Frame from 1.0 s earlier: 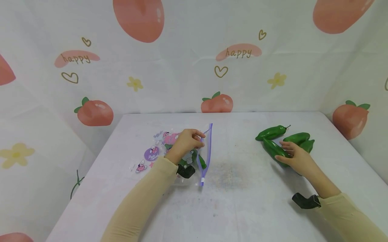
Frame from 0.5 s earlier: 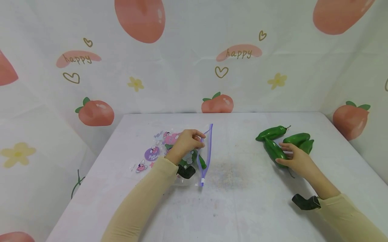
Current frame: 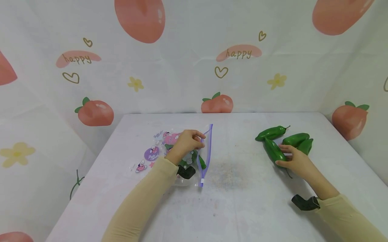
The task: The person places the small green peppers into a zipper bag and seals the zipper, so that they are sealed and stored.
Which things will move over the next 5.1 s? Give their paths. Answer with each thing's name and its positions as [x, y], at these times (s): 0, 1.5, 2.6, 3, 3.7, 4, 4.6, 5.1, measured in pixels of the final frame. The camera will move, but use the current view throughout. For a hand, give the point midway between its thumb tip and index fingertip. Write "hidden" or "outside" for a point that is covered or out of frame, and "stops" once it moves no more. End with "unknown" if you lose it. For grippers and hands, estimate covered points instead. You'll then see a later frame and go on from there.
green pepper: [275, 152] [274, 152] [274, 149] [273, 148] [270, 146] [269, 145] [266, 144] [264, 144]
right hand: [277, 156] [277, 156] [276, 154] [276, 153] [273, 151] [272, 151] [269, 150] [266, 150]

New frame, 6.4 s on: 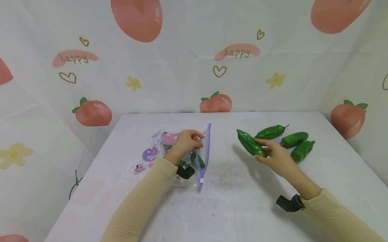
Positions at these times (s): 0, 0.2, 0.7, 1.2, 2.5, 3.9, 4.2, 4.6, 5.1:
green pepper: [251, 145] [250, 145] [245, 147] [239, 147] [223, 157] [216, 165] stops
right hand: [255, 149] [253, 149] [248, 151] [242, 151] [226, 162] [219, 169] stops

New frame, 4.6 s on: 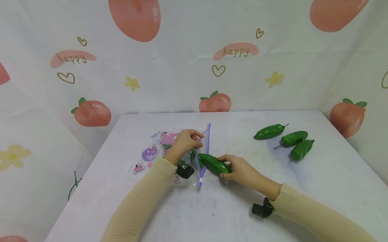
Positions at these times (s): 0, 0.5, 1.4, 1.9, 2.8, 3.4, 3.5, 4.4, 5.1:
green pepper: [215, 165] [214, 164] [212, 161] [211, 160] [207, 159] [204, 157] [204, 158] [201, 157] [200, 158]
right hand: [217, 169] [217, 169] [217, 166] [216, 165] [213, 163] [210, 161] [209, 161] [205, 161] [205, 163]

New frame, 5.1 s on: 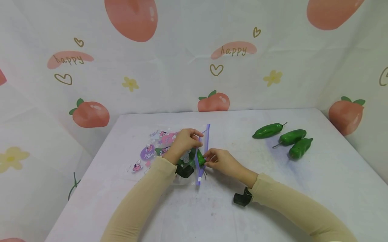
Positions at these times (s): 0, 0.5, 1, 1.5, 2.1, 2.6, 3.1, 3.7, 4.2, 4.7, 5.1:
right hand: [203, 163] [203, 163] [202, 163] [202, 163] [207, 161] [217, 154] [230, 146] [250, 137] [265, 130] [281, 125] [288, 126]

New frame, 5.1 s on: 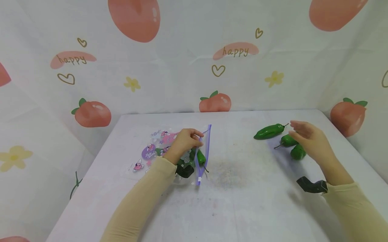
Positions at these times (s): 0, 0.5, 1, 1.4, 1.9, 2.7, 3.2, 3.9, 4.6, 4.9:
right hand: [290, 126] [293, 132] [298, 137] [299, 141] [299, 142] [299, 144] [301, 145] [304, 148] [299, 149] [299, 150]

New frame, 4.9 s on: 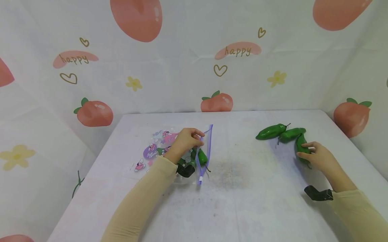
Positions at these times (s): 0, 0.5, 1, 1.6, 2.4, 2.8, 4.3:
green pepper: [303, 149] [302, 149] [303, 148] [306, 145] [295, 139] [285, 138] [262, 139]
right hand: [302, 151] [302, 151] [302, 150] [305, 145] [293, 140] [282, 140] [259, 145]

